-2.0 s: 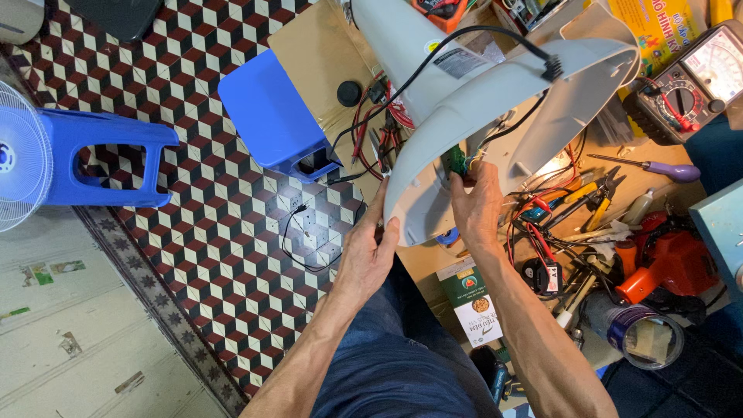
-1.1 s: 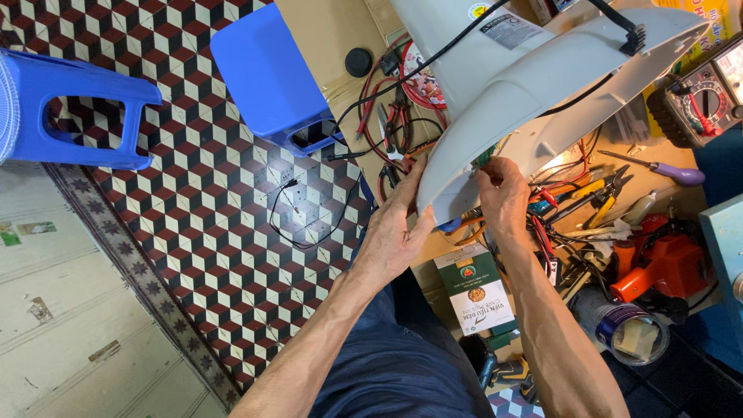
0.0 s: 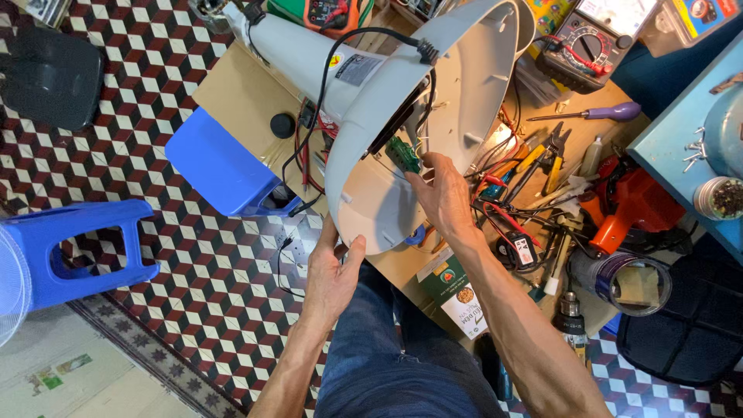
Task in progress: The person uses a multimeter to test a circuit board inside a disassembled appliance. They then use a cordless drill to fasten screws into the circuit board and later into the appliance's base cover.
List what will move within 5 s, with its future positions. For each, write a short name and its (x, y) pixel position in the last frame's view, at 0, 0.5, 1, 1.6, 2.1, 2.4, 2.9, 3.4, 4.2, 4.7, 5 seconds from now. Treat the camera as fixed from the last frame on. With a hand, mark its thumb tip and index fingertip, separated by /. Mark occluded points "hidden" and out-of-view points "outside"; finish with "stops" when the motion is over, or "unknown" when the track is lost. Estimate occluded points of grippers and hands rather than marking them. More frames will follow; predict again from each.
yellow and black cordless drill: (569, 331) (569, 331) (569, 331) (569, 331) (569, 331) (569, 331) (569, 331) (569, 331) (543, 374) outside (569, 350)
left hand: (360, 237)/(349, 204) (360, 241)/(353, 210) (357, 245)/(352, 215) (384, 248)/(367, 213) (471, 242)/(468, 248) (542, 213)/(543, 208) (712, 145)/(715, 139) (737, 158)/outside (593, 216)/(581, 209) (522, 260)/(517, 259) (475, 219)/(475, 216)
right hand: (410, 176)/(426, 160) (414, 173)/(422, 157) (414, 173)/(422, 163) (469, 159)/(480, 137) (614, 290)/(598, 289) (599, 293)/(621, 284) (581, 314)/(594, 305) (575, 311)/(586, 303) (537, 368)/(537, 372) outside/(583, 411) (566, 350)/(556, 332)

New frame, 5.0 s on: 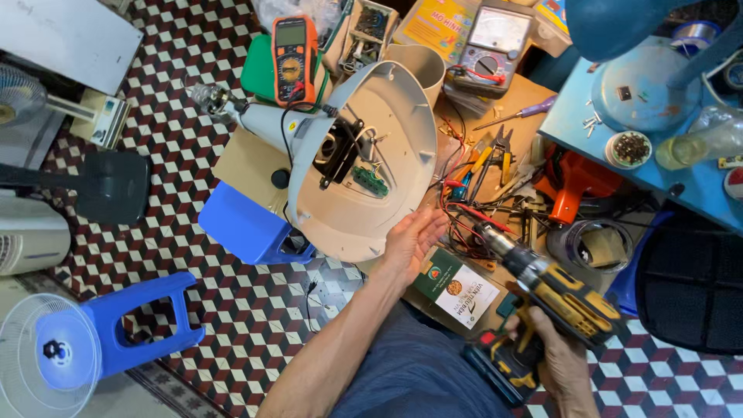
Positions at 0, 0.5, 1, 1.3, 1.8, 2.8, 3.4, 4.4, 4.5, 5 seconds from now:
yellow and black cordless drill: (546, 313) (482, 277) (473, 272) (478, 271) (472, 264) (455, 227) (449, 220) (445, 213) stops
left hand: (427, 212)/(431, 211) (377, 200)/(386, 204) (369, 198)/(381, 200) (373, 200)/(382, 200) (377, 189)/(388, 190) (366, 175)/(368, 176) stops
right hand: (530, 309)/(525, 297) (473, 274)/(464, 257) (459, 272)/(453, 256) (467, 267)/(457, 253) (453, 262)/(447, 250) (429, 228)/(430, 216) (424, 220)/(423, 208) (419, 216)/(418, 202) stops

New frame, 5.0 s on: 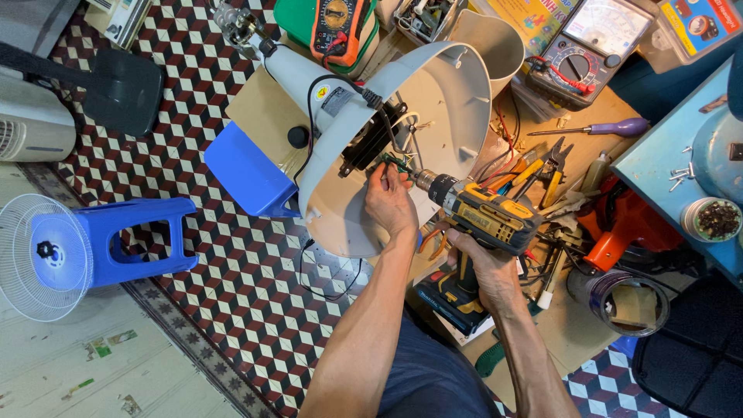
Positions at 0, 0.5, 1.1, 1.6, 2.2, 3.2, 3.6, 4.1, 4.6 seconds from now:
white fan base with column: (381, 137) (381, 137) (381, 137) (381, 137) (385, 125) (362, 128) (353, 138) stops
small green circuit board: (397, 164) (395, 165) (395, 167) (383, 170) (383, 170) (383, 170) (381, 170) (384, 164) (386, 167)
yellow and black cordless drill: (478, 235) (481, 228) (481, 226) (482, 230) (475, 221) (450, 233) (460, 229) (470, 231) (471, 231)
left hand: (393, 167)/(388, 163) (391, 167)/(383, 165) (389, 169)/(384, 164) (390, 245)/(386, 234) (319, 226)/(293, 169) (310, 229)/(275, 190) (385, 190)/(375, 174) (390, 168)/(384, 165) (390, 171)/(394, 171)
right hand: (449, 234)/(451, 217) (454, 228)/(455, 210) (456, 227)/(455, 208) (457, 229)/(454, 210) (448, 224)/(451, 206) (425, 230)/(431, 212) (432, 233)/(435, 215) (438, 236)/(446, 216) (439, 236)/(445, 214)

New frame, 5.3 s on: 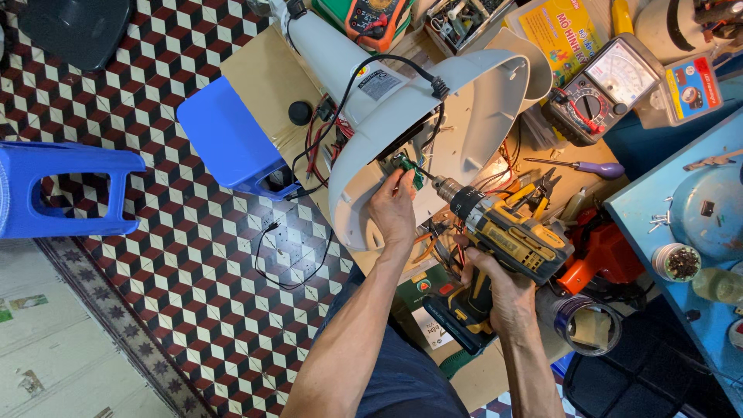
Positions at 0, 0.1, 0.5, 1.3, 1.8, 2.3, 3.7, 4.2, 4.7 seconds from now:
yellow and black cordless drill: (499, 250) (497, 250) (494, 246) (494, 243) (488, 240) (488, 236) (498, 246) (506, 286) (521, 310)
small silver screw: hidden hidden hidden hidden hidden hidden hidden (407, 180) (429, 213)
left hand: (410, 171)/(403, 169) (410, 171)/(402, 168) (407, 171)/(403, 168) (407, 172)/(400, 169) (403, 168)/(397, 165) (400, 169)/(394, 165) (407, 190)/(419, 183) (391, 181)/(415, 183) (425, 204)/(434, 209)
right hand: (471, 252)/(474, 232) (468, 253)/(471, 234) (464, 249)/(467, 232) (466, 246)/(468, 229) (461, 244)/(464, 227) (460, 239)/(462, 221) (472, 243)/(476, 226) (484, 286)/(484, 264) (505, 315)/(495, 299)

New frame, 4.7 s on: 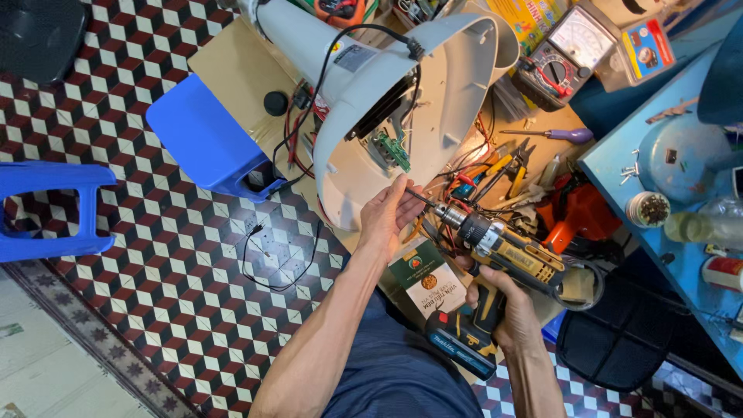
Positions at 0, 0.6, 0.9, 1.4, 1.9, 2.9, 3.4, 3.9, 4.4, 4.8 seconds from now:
yellow and black cordless drill: (502, 267) (480, 298) (475, 297) (472, 292) (463, 292) (441, 284) stops
left hand: (402, 179)/(411, 185) (436, 248)/(439, 243) (462, 243)/(459, 246) (466, 240)/(461, 242) (462, 242)/(454, 247) (403, 203)/(407, 199) (389, 188)/(391, 179) (383, 205)/(379, 197) (374, 229)/(373, 217) (327, 226)/(316, 206)
right hand: (487, 274)/(477, 262) (478, 294)/(455, 290) (469, 294)/(459, 287) (448, 306)/(457, 325) (444, 306)/(453, 328) (407, 165)/(411, 151) (384, 158)/(392, 148) (382, 161)/(392, 156) (381, 158)/(390, 154) (387, 163)/(385, 155)

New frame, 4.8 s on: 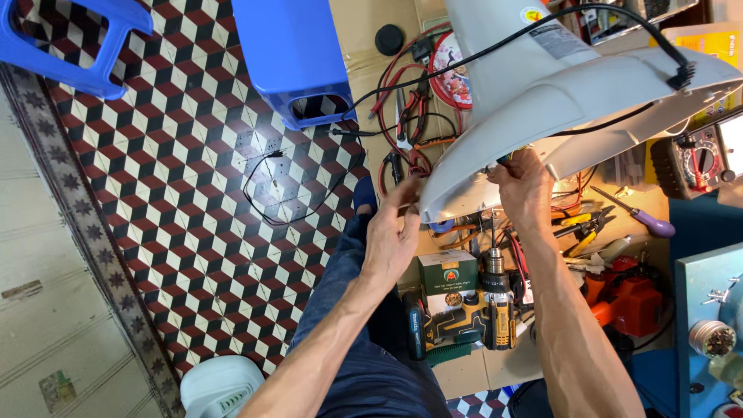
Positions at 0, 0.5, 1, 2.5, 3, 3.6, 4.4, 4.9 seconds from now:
white fan base with column: (557, 102) (548, 97) (557, 141) stops
small green circuit board: (504, 159) (491, 149) (499, 150) (499, 150) (499, 150) (488, 176) (483, 171) (481, 169)
yellow and black cordless drill: (476, 311) (476, 311) (476, 311) (472, 354) (501, 337) (506, 326) (497, 299) (495, 294)
small silver screw: hidden hidden hidden (496, 229) (509, 205) hidden hidden hidden
left hand: (412, 208)/(410, 179) (402, 212)/(409, 174) (425, 258)/(424, 246) (497, 224)/(492, 229) (507, 207)/(503, 209) (512, 183)/(510, 180) (505, 169)/(503, 172) (502, 167)/(499, 169)
right hand: (495, 163)/(498, 154) (486, 162)/(491, 154) (551, 302)/(536, 302) (464, 347)/(465, 334) (507, 335)/(502, 314) (514, 329)/(508, 306) (502, 300)/(493, 285) (497, 294)/(498, 280)

